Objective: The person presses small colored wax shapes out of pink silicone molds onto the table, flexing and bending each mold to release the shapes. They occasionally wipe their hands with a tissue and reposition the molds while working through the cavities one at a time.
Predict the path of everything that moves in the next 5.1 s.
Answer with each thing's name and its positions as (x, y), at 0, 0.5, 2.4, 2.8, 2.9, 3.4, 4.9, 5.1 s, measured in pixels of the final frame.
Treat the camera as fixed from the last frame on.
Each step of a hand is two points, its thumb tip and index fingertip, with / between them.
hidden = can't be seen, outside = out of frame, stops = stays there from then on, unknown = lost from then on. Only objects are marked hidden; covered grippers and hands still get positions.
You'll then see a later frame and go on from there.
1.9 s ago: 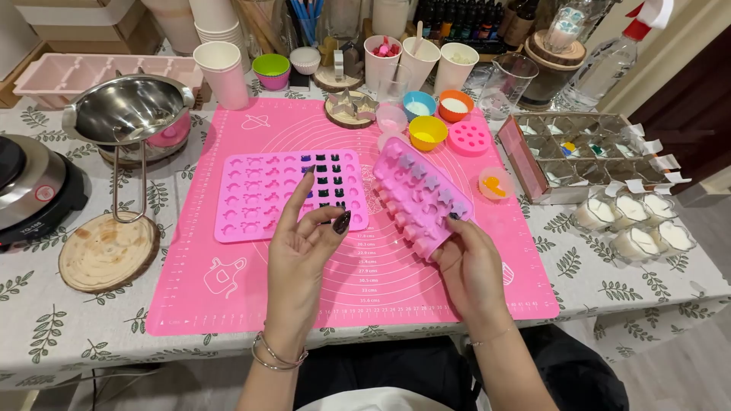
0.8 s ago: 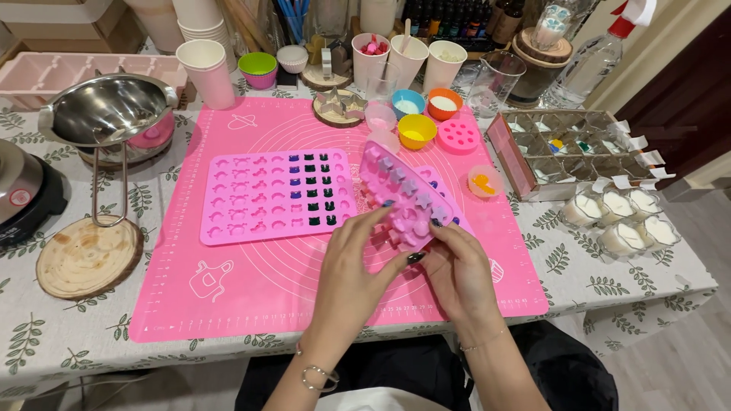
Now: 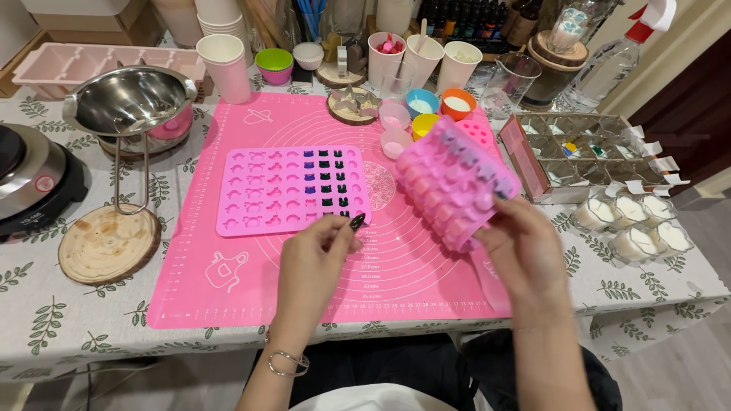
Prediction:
pink silicone mold with star, flower and heart shapes: (457, 183) (537, 151) hidden hidden hidden (352, 90) (474, 131) (564, 151)
left hand: (350, 228)/(356, 231) (435, 237)/(401, 198) outside (3, 66)/outside (6, 66)/outside outside outside outside
right hand: (508, 201)/(498, 197) (629, 122)/(603, 109) unknown

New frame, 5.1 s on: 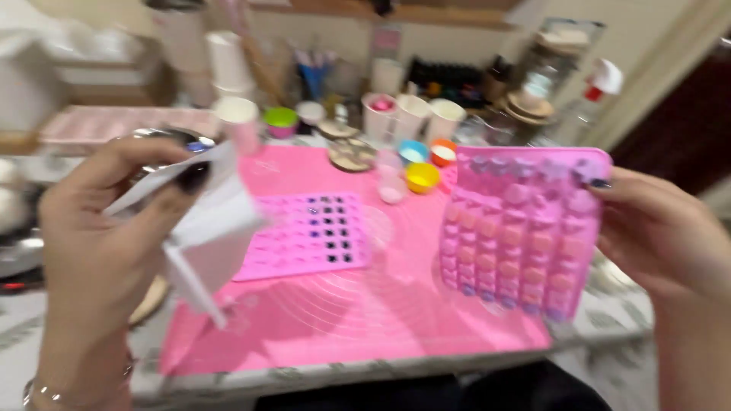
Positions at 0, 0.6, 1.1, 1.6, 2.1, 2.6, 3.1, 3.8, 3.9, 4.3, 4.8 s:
pink silicone mold with star, flower and heart shapes: (522, 232) (466, 371) (466, 371) (466, 371) (466, 371) (471, 370) (501, 364) (483, 333) (484, 333) (481, 332) (478, 331)
white tissue: (206, 223) (388, 296) (459, 271) (447, 292) (584, 339) outside (608, 406) (579, 383) (579, 382) (576, 378) (572, 378)
left hand: (194, 182)/(184, 159) (311, 210)/(304, 196) (454, 282)/(465, 252) (438, 278)/(438, 244) (402, 287)/(402, 287) (415, 314)/(400, 305) (432, 317)/(417, 307) (416, 309)/(433, 299) (411, 314)/(432, 308) (409, 317)/(430, 311) (417, 323)/(432, 319)
right hand: (615, 182)/(577, 177) (436, 375)/(420, 337) (480, 246)/(459, 242) (453, 263)/(443, 247) (599, 288)/(587, 292) (543, 358)/(532, 356) (563, 337)/(551, 336) (542, 317)/(534, 319) (542, 317)/(534, 318) stops

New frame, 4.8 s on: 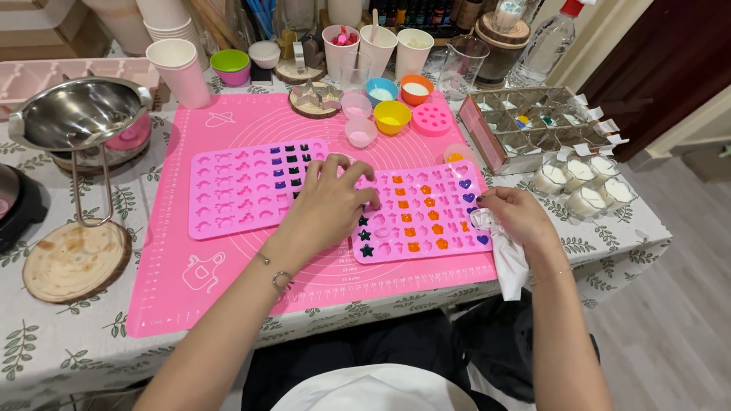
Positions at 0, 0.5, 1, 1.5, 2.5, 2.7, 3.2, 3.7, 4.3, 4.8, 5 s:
pink silicone mold with star, flower and heart shapes: (418, 211) (416, 217) (417, 213) (419, 214) (445, 229) (445, 229) (420, 237) (265, 254) stops
white tissue: (506, 253) (502, 254) (500, 254) (507, 251) (487, 145) (409, 125) (415, 129) (398, 180) (363, 166) (360, 169) (366, 190)
left hand: (359, 210)/(374, 205) (356, 225)/(362, 201) (369, 242)/(375, 239) (351, 222)/(340, 215) (341, 217)/(334, 208) (365, 205)/(354, 199) (355, 202)/(356, 199) (173, 211)/(195, 191) (182, 215)/(197, 200) (184, 213)/(210, 211) (171, 214)/(191, 201)
right hand: (483, 200)/(475, 204) (484, 199)/(476, 205) (488, 198)/(481, 204) (491, 197)/(483, 199) (521, 95)/(501, 101) (427, 88)/(422, 88) (432, 101)/(426, 100) (403, 140)/(396, 126) (373, 181)/(359, 170) (373, 187)/(357, 178) (383, 205)/(363, 195)

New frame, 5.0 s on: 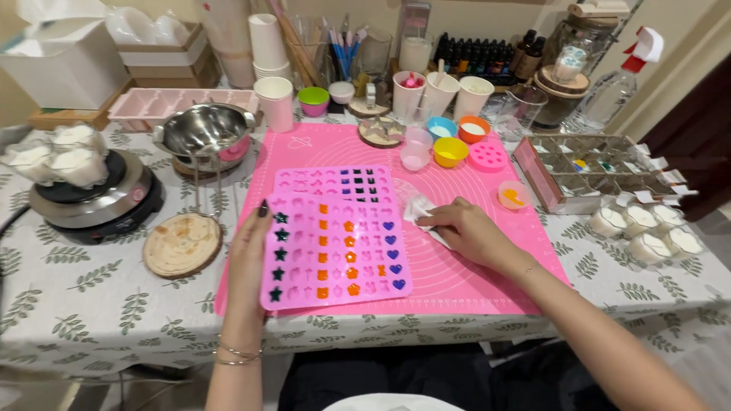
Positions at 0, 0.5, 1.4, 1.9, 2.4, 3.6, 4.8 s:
pink silicone mold with star, flower and heart shapes: (336, 251) (328, 246) (329, 246) (309, 255) (318, 255) (511, 163) (448, 228)
white tissue: (423, 215) (415, 191) (467, 251) (423, 196) (465, 259) (566, 255) (537, 226)
left hand: (267, 213)/(279, 205) (256, 210)/(267, 195) (254, 206)/(266, 196) (230, 220)/(248, 214) (238, 218)/(252, 211) (454, 122)/(476, 122) (397, 183)/(391, 201)
right hand: (437, 230)/(420, 219) (428, 209)/(413, 200) (488, 274)/(465, 269) (432, 212)/(422, 192) (486, 283)/(463, 262) (575, 276)/(566, 267) (534, 226)/(535, 224)

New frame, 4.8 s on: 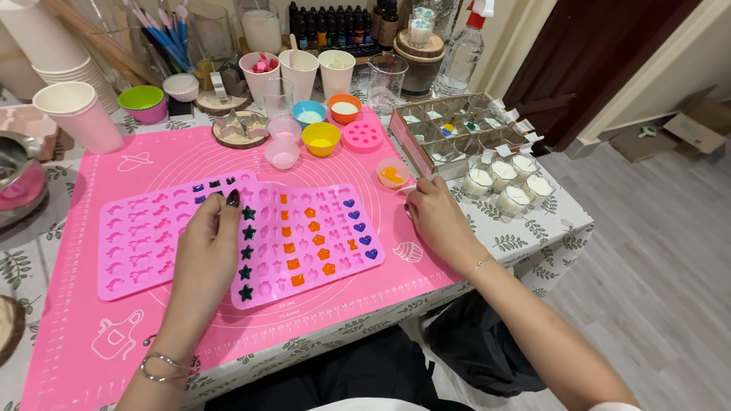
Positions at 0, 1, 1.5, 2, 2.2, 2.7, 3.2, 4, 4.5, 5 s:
pink silicone mold with star, flower and heart shapes: (305, 242) (312, 226) (351, 220) (336, 248) (309, 251) (319, 245) (316, 244) (319, 251) (317, 244) (315, 236)
white tissue: (410, 205) (389, 217) (446, 198) (414, 223) (408, 208) (396, 210) stops
small orange wax shape: (283, 199) (283, 199) (283, 199) (283, 199) (283, 199) (283, 199) (283, 199) (314, 200) (329, 195) (343, 189)
left hand: (236, 203)/(237, 224) (257, 183)/(251, 196) (269, 196)/(275, 213) (255, 217)/(252, 229) (239, 216)/(239, 234) (283, 205)/(268, 205) (285, 202)/(288, 195) (290, 202)/(302, 202) (278, 195)/(291, 197) (278, 202)/(288, 198)
right hand: (407, 206)/(409, 204) (382, 200)/(376, 195) (437, 179)/(426, 180) (410, 206)/(407, 205) (411, 205)/(415, 199) (329, 219)/(322, 203) (327, 198)/(323, 188) (325, 197)/(316, 189) (324, 202)/(315, 185) (340, 220)/(337, 205)

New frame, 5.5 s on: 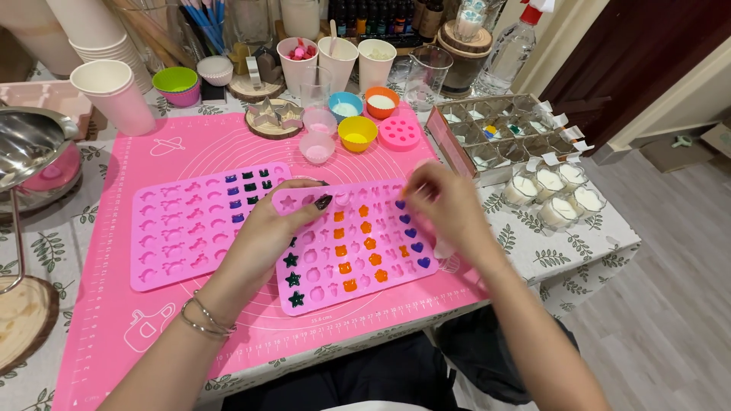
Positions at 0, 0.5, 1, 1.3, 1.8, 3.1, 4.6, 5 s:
pink silicone mold with star, flower and heart shapes: (354, 242) (353, 246) (345, 245) (346, 243) (352, 241) (354, 235) (331, 219) (328, 221)
small orange wax shape: (404, 192) (427, 181) stops
small orange wax shape: (338, 216) (338, 216) (338, 216) (348, 216) (413, 172) (430, 185) stops
small orange wax shape: (339, 233) (339, 233) (339, 233) (339, 233) (339, 233) hidden (350, 199) (361, 192)
left hand: (319, 207)/(320, 189) (320, 207)/(320, 192) (315, 208)/(310, 170) (319, 210)/(313, 171) (317, 205)/(315, 172) (332, 231)/(337, 220) (316, 203)/(328, 195) (321, 208)/(330, 198)
right hand: (410, 197)/(412, 190) (443, 169)/(444, 162) (341, 239)/(342, 205) (340, 242)/(348, 205) (413, 180)/(409, 169) (350, 236)/(350, 195) (357, 207)/(358, 190) (378, 196)/(374, 186)

